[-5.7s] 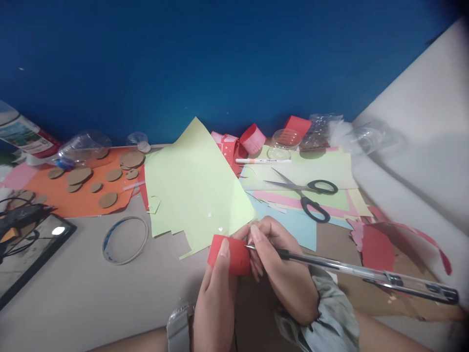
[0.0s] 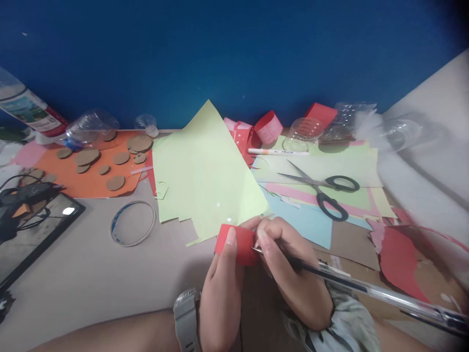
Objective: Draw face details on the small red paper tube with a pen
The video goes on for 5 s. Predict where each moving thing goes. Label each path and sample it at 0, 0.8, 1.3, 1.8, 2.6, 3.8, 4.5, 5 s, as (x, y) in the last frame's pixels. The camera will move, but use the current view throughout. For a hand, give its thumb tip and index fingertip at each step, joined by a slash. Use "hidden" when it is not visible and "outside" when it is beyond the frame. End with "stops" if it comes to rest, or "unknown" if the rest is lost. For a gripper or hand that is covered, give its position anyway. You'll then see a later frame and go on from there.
clear pen with black grip: (344, 282) (344, 288) (342, 286) (341, 284) (339, 291) (337, 292) (334, 295) (349, 297)
right hand: (259, 228)/(264, 258) (260, 229)/(264, 258) (259, 229)/(264, 257) (260, 230)/(266, 261) (258, 235)/(268, 264) (253, 237)/(266, 266) (250, 242)/(264, 270) (248, 241)/(267, 270)

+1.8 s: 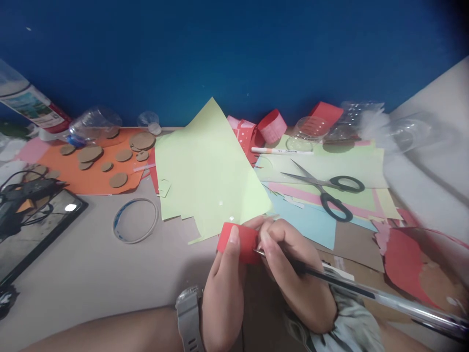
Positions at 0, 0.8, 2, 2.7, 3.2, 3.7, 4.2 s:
clear pen with black grip: (347, 286) (344, 292) (343, 293) (339, 296) (355, 299) (349, 298) (347, 295)
right hand: (263, 230)/(269, 260) (262, 234)/(271, 264) (256, 236)/(269, 265) (253, 241)/(267, 269) stops

